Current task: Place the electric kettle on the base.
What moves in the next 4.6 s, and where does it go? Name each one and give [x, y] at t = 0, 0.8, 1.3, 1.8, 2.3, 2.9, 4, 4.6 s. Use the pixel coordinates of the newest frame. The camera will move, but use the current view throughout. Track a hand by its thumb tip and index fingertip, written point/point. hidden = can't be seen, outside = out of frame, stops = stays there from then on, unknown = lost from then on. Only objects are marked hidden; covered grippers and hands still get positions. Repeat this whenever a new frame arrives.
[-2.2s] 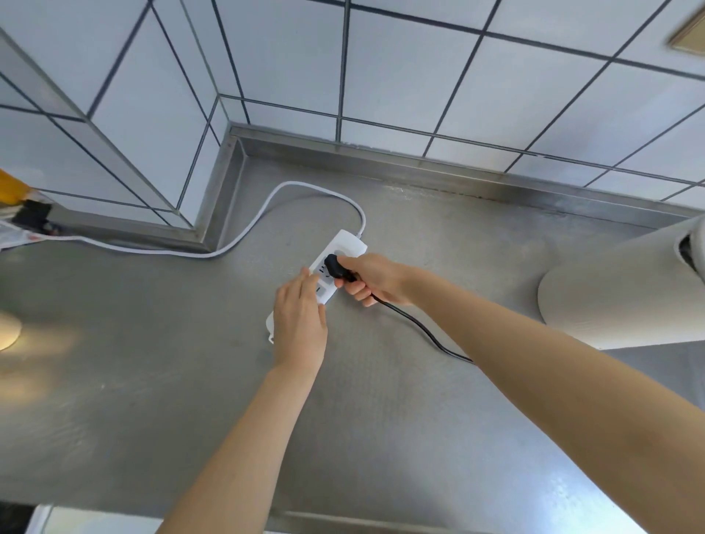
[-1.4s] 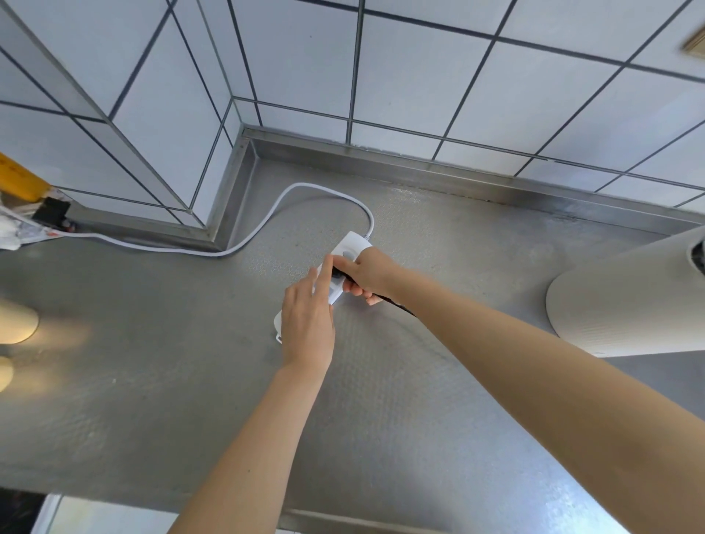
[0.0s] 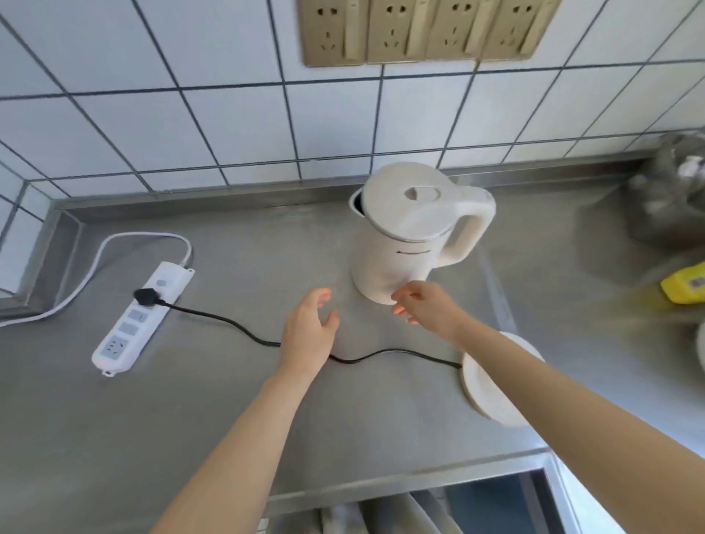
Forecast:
white electric kettle: [405, 231] [398, 233] [480, 262] [550, 344] [538, 351] [524, 349] [502, 247] [497, 247]
left hand: [334, 314]/[329, 294] [421, 273]/[382, 218] [515, 319]/[471, 249] [607, 419]/[557, 331] [610, 440]/[568, 352] [588, 435]/[544, 343] [558, 294]/[518, 223] [558, 294]/[515, 218]
right hand: [400, 297]/[395, 306] [472, 221]/[474, 212] [587, 259]/[586, 257] [704, 367]/[696, 349] [695, 380]/[691, 362] [663, 376]/[659, 367] [627, 239]/[623, 228] [615, 245]/[616, 231]

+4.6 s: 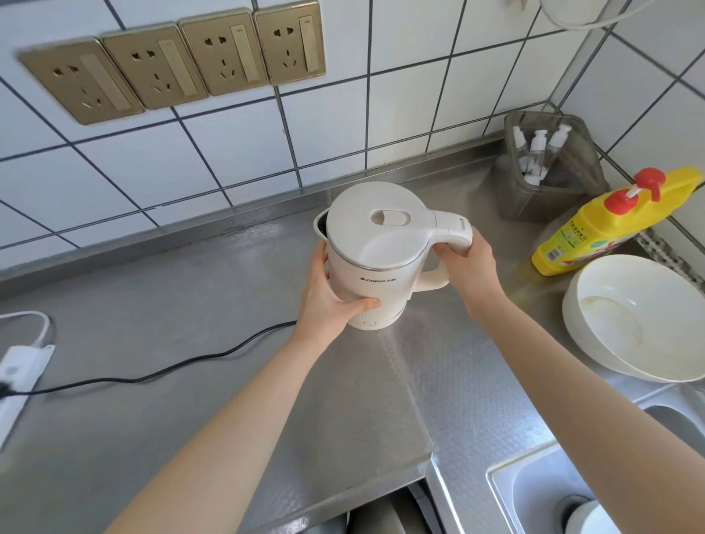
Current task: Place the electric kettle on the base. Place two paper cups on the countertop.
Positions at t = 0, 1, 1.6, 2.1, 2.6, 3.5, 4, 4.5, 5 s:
left hand: [382, 306]/[335, 237] [202, 497]/[202, 483] outside outside outside outside outside outside outside
right hand: [438, 243]/[442, 227] [268, 445]/[271, 427] outside outside outside outside outside outside outside

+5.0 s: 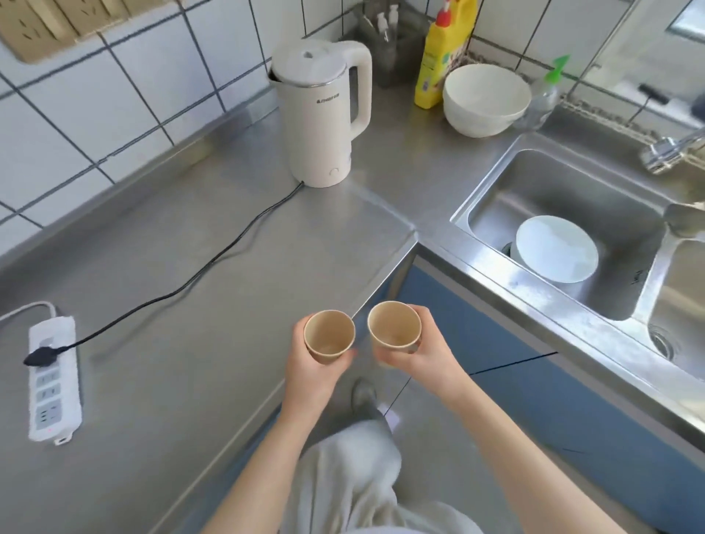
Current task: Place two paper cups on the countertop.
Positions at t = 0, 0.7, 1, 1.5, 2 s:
brown paper cup: [328, 336] [347, 212] [348, 203] stops
brown paper cup: [393, 329] [401, 186] [390, 165] stops
left hand: [358, 354]/[327, 321] [371, 218]/[344, 197] [372, 205]/[341, 192] stops
right hand: [378, 354]/[396, 314] [391, 204]/[400, 182] [386, 182]/[389, 157] [388, 185]/[387, 161] [386, 181]/[384, 153]

